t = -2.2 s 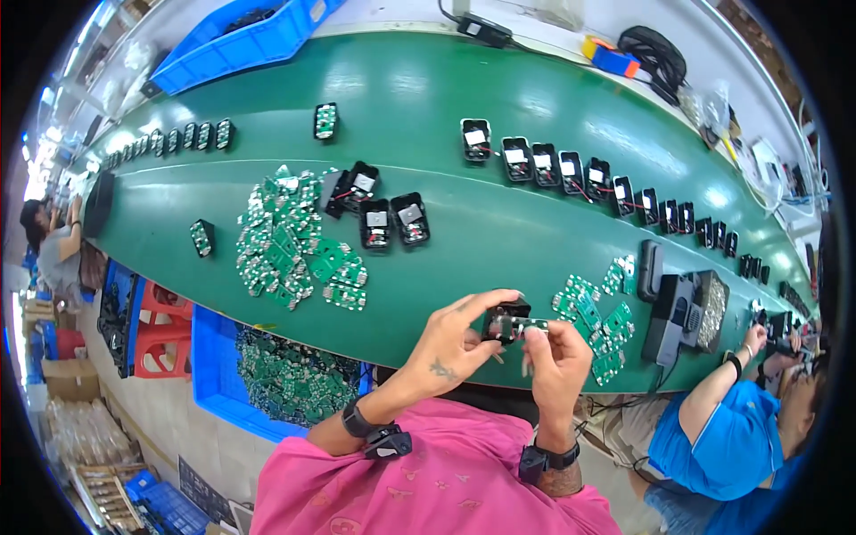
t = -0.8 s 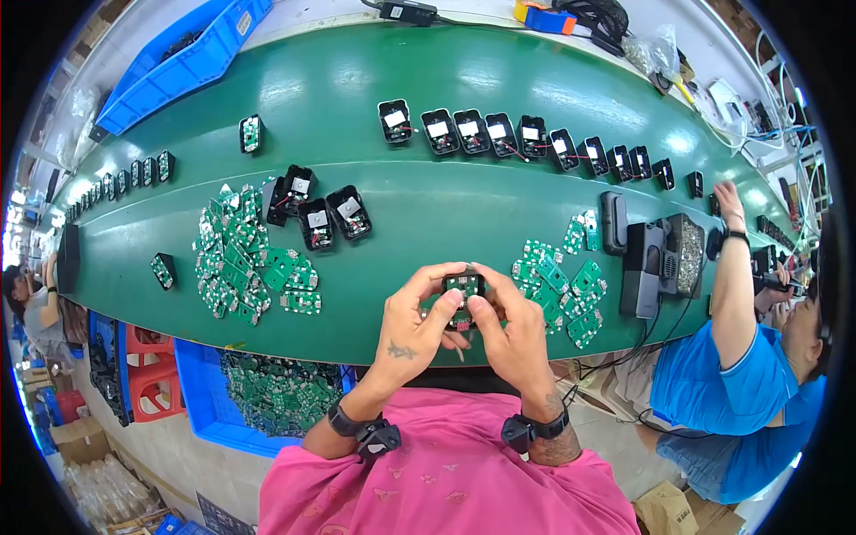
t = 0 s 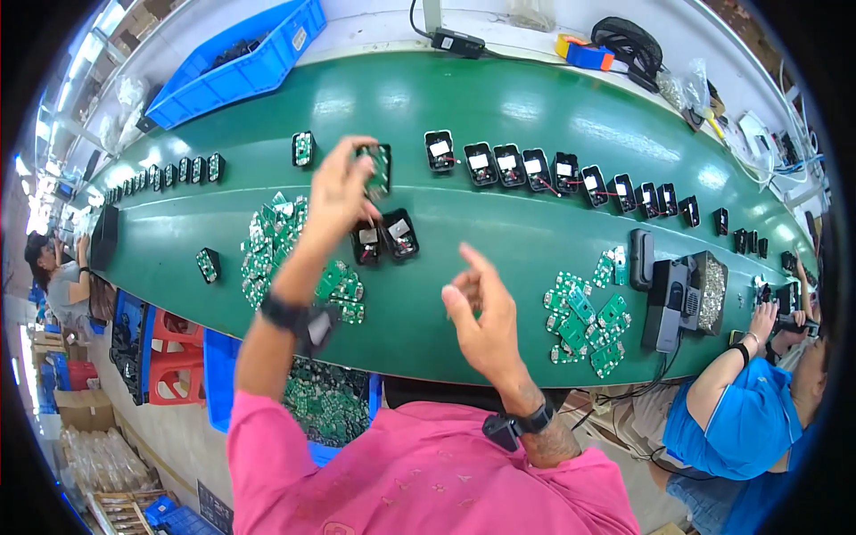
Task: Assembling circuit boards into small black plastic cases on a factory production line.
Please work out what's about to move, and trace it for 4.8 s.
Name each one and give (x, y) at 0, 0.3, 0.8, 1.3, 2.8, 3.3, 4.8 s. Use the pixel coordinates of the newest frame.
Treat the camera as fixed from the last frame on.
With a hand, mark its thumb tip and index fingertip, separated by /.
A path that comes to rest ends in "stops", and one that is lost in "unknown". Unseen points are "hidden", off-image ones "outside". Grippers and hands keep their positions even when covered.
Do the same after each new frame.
small black plastic case: (376, 170) (352, 144) (344, 143) stops
green circuit board: (376, 170) (353, 143) (343, 142) stops
small black plastic case: (440, 151) (440, 151) (447, 148) (512, 292) (533, 322) (538, 312) (477, 325)
green circuit board: hidden hidden hidden (576, 299) (511, 334) (529, 326) (486, 325)
left hand: (376, 164)/(382, 150) (340, 138)/(340, 122) (436, 172)/(429, 129) (480, 307)/(495, 280) (522, 341)/(518, 297) (518, 335)/(516, 286) (485, 344)/(483, 291)
right hand: (451, 292)/(459, 258) (495, 336)/(499, 324) (572, 305)/(582, 272) (574, 307)/(583, 285) (530, 338)/(530, 323) (540, 340)/(544, 339) (505, 324)/(510, 325)

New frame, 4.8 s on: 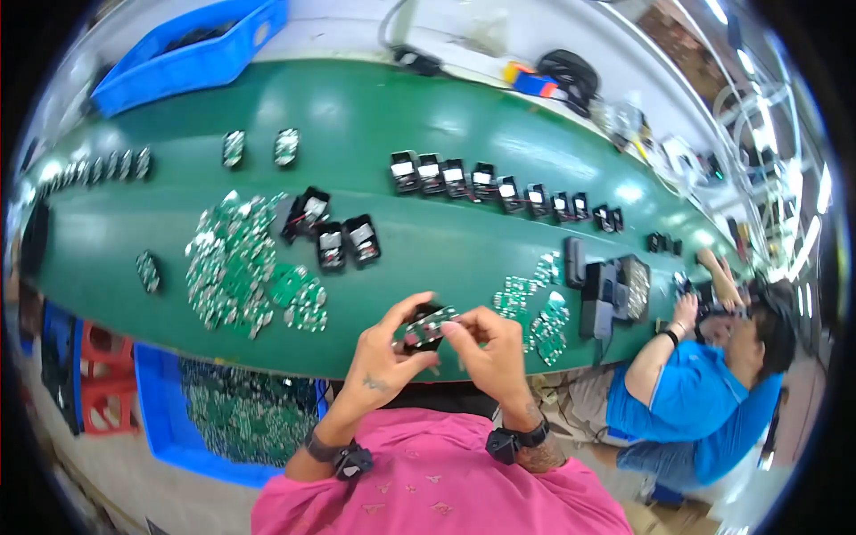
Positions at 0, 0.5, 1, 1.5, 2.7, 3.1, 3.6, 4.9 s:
small black plastic case: (423, 326) (415, 304) (423, 270) (447, 258) (402, 251) (325, 151) stops
green circuit board: (428, 328) (416, 318) (427, 275) (447, 258) (400, 248) (324, 152) (326, 145) (326, 145)
small black plastic case: (404, 171) (404, 171) (404, 171) (404, 171) (404, 171) (404, 171) (404, 171) (451, 267)
left hand: (428, 346)/(422, 295) (397, 321)/(391, 288) (407, 300)/(407, 250) (421, 268)/(420, 249) (399, 246)/(397, 230) (301, 152)/(309, 140) (359, 194)/(374, 142) (464, 307)/(469, 264)
right hand: (447, 325)/(451, 325) (402, 321)/(412, 332) (426, 281)/(437, 296) (440, 271)/(433, 228) (406, 239)/(397, 218) (488, 259)/(488, 235) (522, 299)/(525, 278) (477, 286)/(478, 281)

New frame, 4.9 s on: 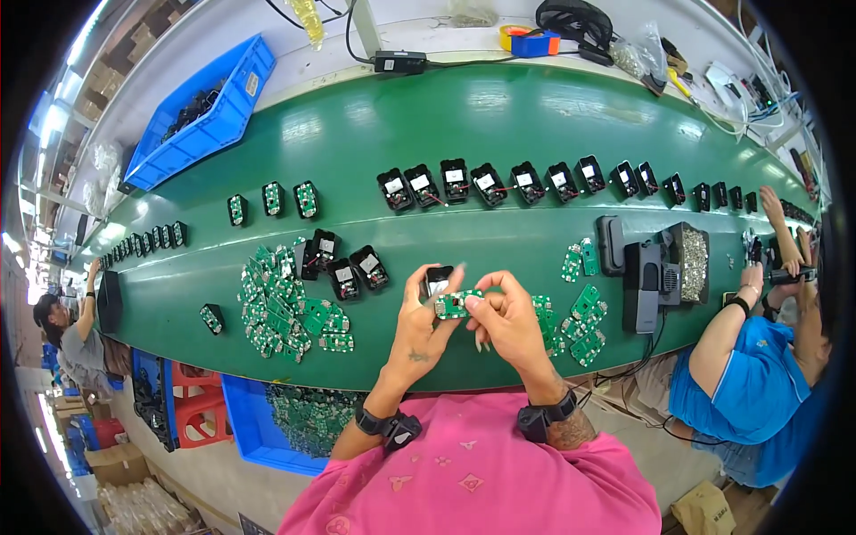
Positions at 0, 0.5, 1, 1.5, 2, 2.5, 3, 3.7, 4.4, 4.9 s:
small black plastic case: (439, 282) (453, 297) (465, 289) (457, 275) (463, 283) (460, 288) (455, 291) (463, 291) (467, 298) (445, 278)
green circuit board: (457, 304) (462, 302) (463, 305) (461, 294) (465, 306) (465, 307) (464, 309) (469, 315) (470, 322) (456, 291)
left hand: (464, 317)/(460, 276) (465, 325)/(456, 275) (467, 311)/(463, 267) (463, 302)/(454, 250) (461, 317)/(459, 259) (460, 318)/(460, 266) (463, 322)/(436, 269) (461, 328)/(448, 270) (458, 334)/(459, 282) (452, 303)/(440, 251)
right hand: (471, 297)/(477, 289) (475, 295)/(482, 284) (477, 300)/(477, 281) (479, 303)/(481, 299) (482, 320)/(488, 320) (480, 320)/(482, 321) (478, 318)/(482, 323) (480, 326)/(486, 330) (481, 331)/(486, 335) (467, 302)/(477, 298)

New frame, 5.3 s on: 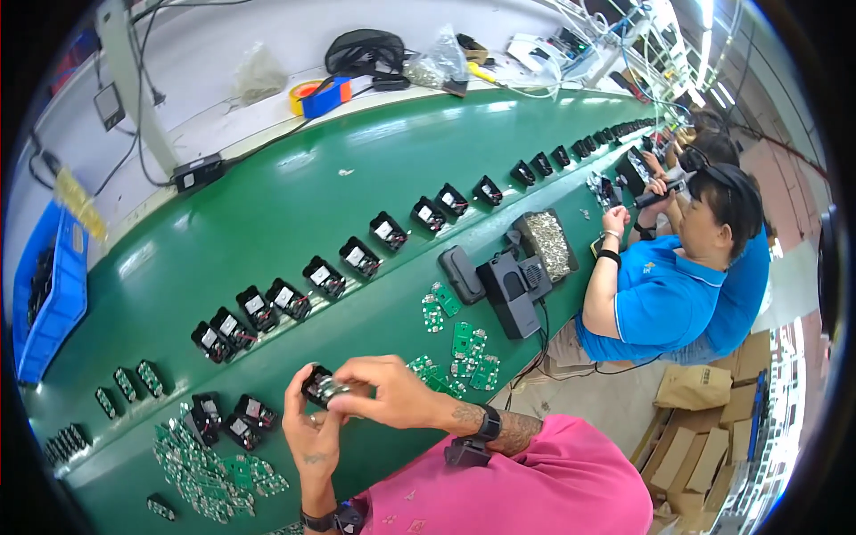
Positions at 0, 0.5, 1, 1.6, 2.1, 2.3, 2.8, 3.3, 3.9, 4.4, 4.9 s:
small black plastic case: (320, 385) (323, 379) (310, 399) (323, 401) (316, 407) (291, 417) (167, 375) stops
green circuit board: (336, 392) (334, 392) (315, 405) (322, 401) (316, 408) (290, 418) (167, 375) stops
small black plastic case: (210, 342) (210, 342) (210, 342) (210, 342) (210, 342) (210, 342) (210, 342) (210, 342) (259, 400) (359, 389) (354, 394)
green circuit board: hidden hidden hidden hidden hidden hidden hidden hidden (431, 345) (394, 415) (379, 394)
left hand: (340, 404)/(310, 370) (326, 390)/(308, 362) (316, 413)/(296, 374) (326, 399)/(313, 373) (314, 402)/(304, 379) (290, 409)/(281, 388) (165, 373)/(157, 355) (199, 368)/(174, 318) (274, 422)/(239, 363) (388, 417)/(373, 377) (372, 404)/(376, 379)
right hand: (335, 398)/(340, 393) (331, 399)/(349, 399) (327, 406)/(344, 406) (334, 388)/(331, 367) (328, 395)/(309, 368) (305, 402)/(285, 378) (292, 396)/(275, 365) (427, 354)/(422, 335) (427, 357)/(429, 341) (399, 421)/(382, 408) (394, 394)/(371, 377)

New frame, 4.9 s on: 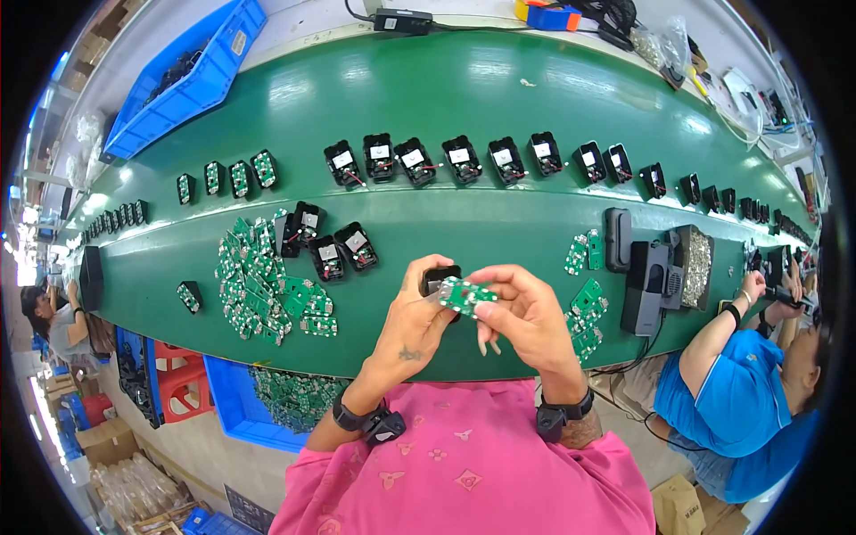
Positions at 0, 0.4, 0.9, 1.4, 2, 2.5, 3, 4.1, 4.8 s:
small black plastic case: (441, 284) (445, 281) (470, 290) (481, 287) (460, 264) (468, 278) (460, 270) (479, 277) (466, 291)
green circuit board: (467, 297) (461, 301) (461, 284) (475, 286) (469, 276) (465, 303) (468, 286) (477, 301) (466, 291)
left hand: (451, 305)/(472, 281) (457, 309)/(475, 264) (462, 305)/(469, 253) (478, 307)/(481, 258) (468, 292)/(458, 242) (463, 312)/(473, 258) (460, 296)/(467, 252) (449, 298)/(465, 253) (455, 289)/(460, 257)
right hand: (481, 305)/(471, 275) (473, 310)/(473, 289) (474, 297)/(475, 279) (480, 292)/(481, 282) (487, 293)/(494, 289) (485, 319)/(494, 318) (479, 297)/(486, 295) (480, 300)/(493, 315) (472, 285)/(471, 246)

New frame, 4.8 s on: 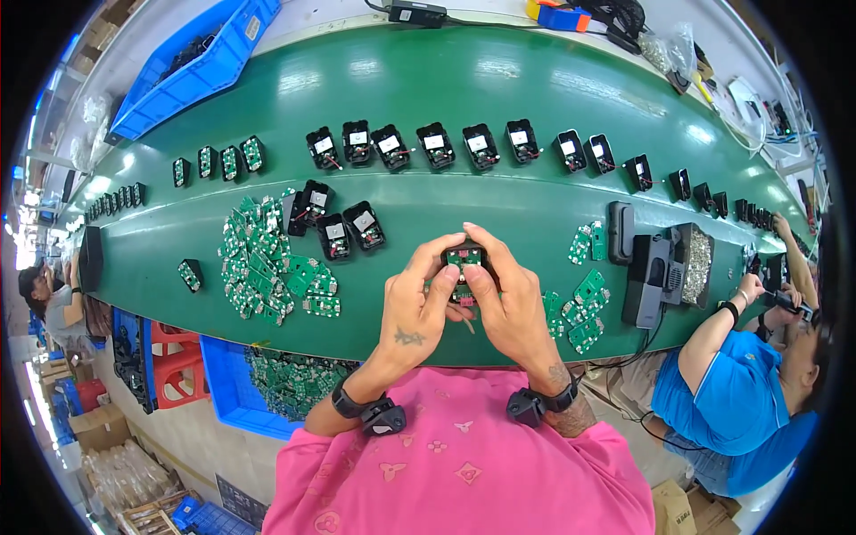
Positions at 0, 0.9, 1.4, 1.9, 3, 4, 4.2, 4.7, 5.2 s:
small black plastic case: (464, 272) (275, 154) (278, 138) stops
green circuit board: (464, 272) (279, 154) (277, 137) stops
pair of black plastic cases: (340, 144) (340, 144) (340, 144) (321, 126) (194, 224) (205, 228) stops
small black plastic case: (391, 147) (391, 147) (391, 147) (389, 152) hidden (228, 236) stops
small black plastic case: (435, 144) (435, 144) (435, 144) (435, 144) (435, 144) (471, 255) (479, 264) (484, 274) (483, 271)
green circuit board: hidden hidden hidden hidden hidden hidden (602, 275) (530, 261) (509, 275)
left hand: (453, 268)/(459, 237) (269, 150)/(274, 132) (350, 161)/(354, 108) (326, 151)/(328, 104) (255, 184)/(239, 151) (457, 262)/(462, 223) (469, 266)/(482, 241) (501, 289)/(500, 295) (497, 285)/(494, 301)
right hand: (471, 264)/(470, 225) (393, 231)/(390, 197) (555, 279)/(552, 270) (406, 177)/(388, 140) (226, 261)/(220, 241) (612, 256)/(622, 235) (615, 254)/(610, 260) (523, 278)/(528, 253) (521, 288)/(517, 272)

